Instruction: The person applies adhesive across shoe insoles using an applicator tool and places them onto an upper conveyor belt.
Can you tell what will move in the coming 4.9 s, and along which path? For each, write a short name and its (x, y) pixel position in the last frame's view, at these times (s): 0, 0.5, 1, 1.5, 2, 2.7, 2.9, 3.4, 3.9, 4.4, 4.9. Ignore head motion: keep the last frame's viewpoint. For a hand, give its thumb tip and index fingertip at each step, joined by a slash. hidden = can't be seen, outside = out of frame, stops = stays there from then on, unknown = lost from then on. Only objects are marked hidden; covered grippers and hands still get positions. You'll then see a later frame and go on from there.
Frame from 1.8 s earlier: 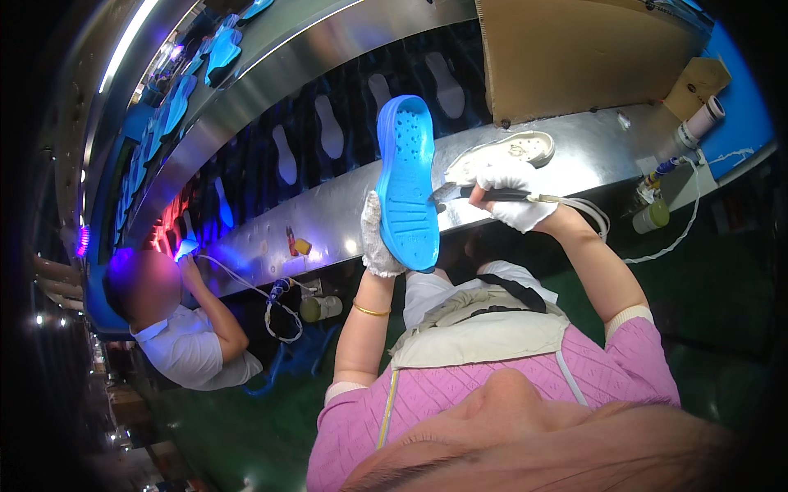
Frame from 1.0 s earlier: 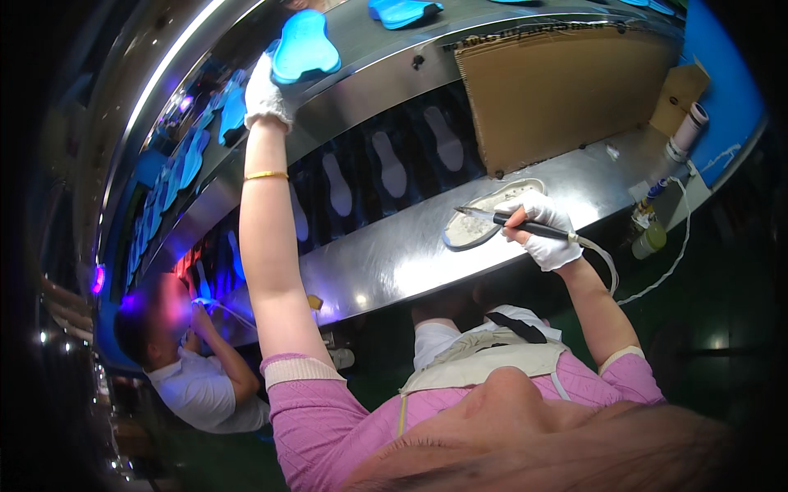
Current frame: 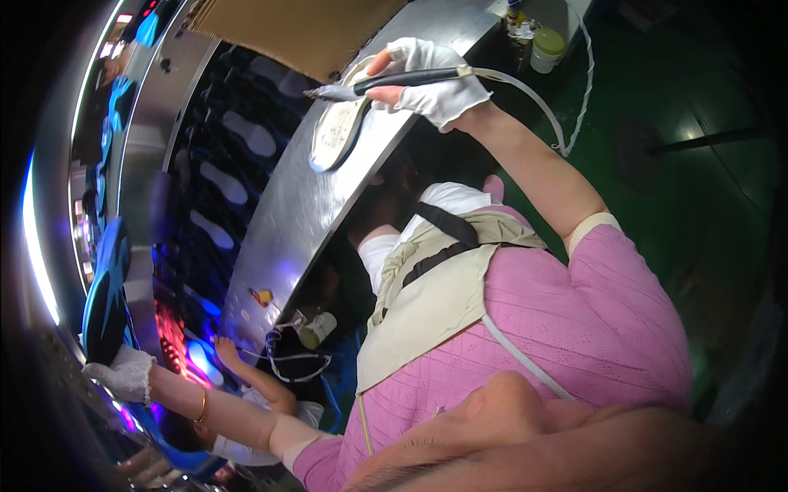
black adhesive brush with hose: (392, 81) (372, 168) (306, 201) (333, 244) (371, 247) (359, 269) (341, 230) (336, 206) (322, 197) (323, 167) (318, 146)
blue shoe sole: (106, 290) (336, 263) (347, 210) (337, 225) (324, 240) (251, 271) (244, 275) (250, 213) (274, 163) (301, 169) (253, 202)
left hand: (89, 363)/(86, 343) (231, 274)/(258, 227) (267, 266)/(288, 202) (259, 282)/(287, 223) (296, 278)/(319, 237) (250, 331)/(244, 245) (245, 326)/(239, 238) (229, 283)/(237, 200) (217, 198)/(257, 163) (249, 157)/(278, 153) (193, 252)/(206, 199)
right hand: (373, 102)/(374, 80) (355, 189)/(358, 171) (293, 218)/(292, 205) (330, 264)/(319, 253) (360, 267)/(354, 257) (351, 294)/(346, 286) (325, 257)/(322, 243) (334, 227)/(332, 221) (326, 205)/(321, 208) (324, 184)/(322, 183) (316, 164)/(312, 155)

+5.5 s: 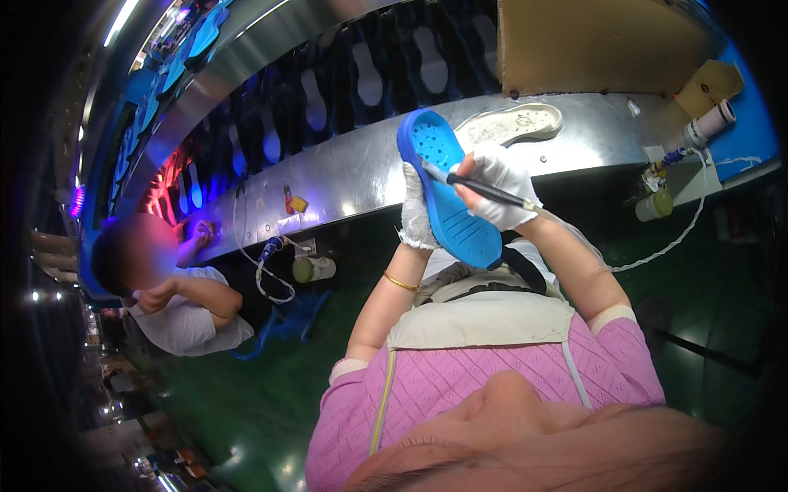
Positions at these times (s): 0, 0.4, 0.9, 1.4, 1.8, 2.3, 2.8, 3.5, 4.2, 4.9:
black adhesive brush with hose: (478, 187) (471, 196) (474, 210) (501, 175) (481, 201) (482, 194) (474, 186) (502, 155) (507, 158) (527, 128)
blue shoe sole: (446, 188) (422, 166) (415, 146) (439, 119) (424, 101) (406, 104) (444, 115) (476, 136) (443, 139) (423, 133)
left hand: (403, 164)/(449, 152) (371, 154)/(418, 134) (368, 134)/(413, 119) (387, 145)/(440, 124) (375, 140)/(422, 110) (350, 137)/(405, 105) (390, 104)/(433, 110) (441, 112)/(471, 127) (397, 145)/(442, 137) (368, 152)/(424, 132)
right hand: (461, 187)/(462, 172) (462, 208)/(457, 193) (464, 215)/(462, 204) (489, 184)/(492, 175) (468, 212)/(469, 202) (469, 212)/(468, 207) (464, 199)/(463, 192) (489, 173)/(489, 160) (490, 171)/(489, 161) (514, 140)/(516, 135)

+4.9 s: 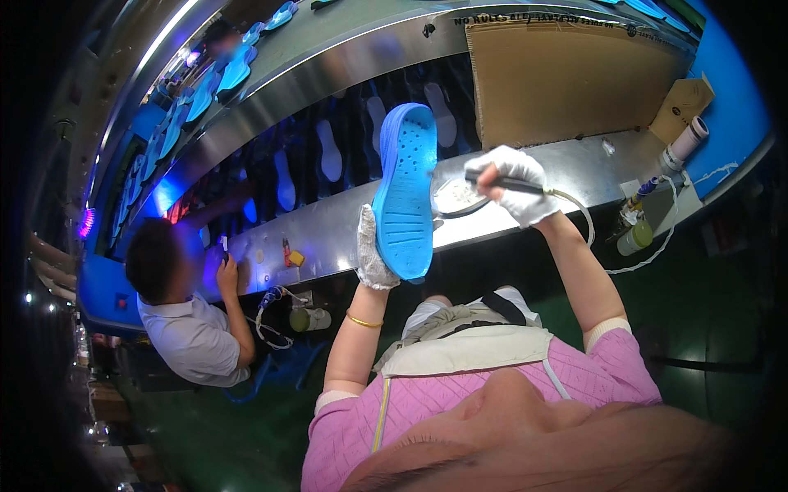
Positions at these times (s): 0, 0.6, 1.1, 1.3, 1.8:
black adhesive brush with hose: (495, 180) (470, 172) (523, 169) (501, 177) (497, 184)
blue shoe sole: (406, 189) (414, 191) (342, 78) (323, 1) (323, 1)
left hand: (361, 207)/(409, 189) (375, 210)/(418, 190) (289, 65)/(353, 43) (298, 25)/(298, 21) (257, 84)/(246, 82)
right hand: (485, 192)/(485, 187) (449, 171)/(453, 165) (519, 170)/(521, 166) (501, 183)/(504, 176) (487, 190)/(495, 179)

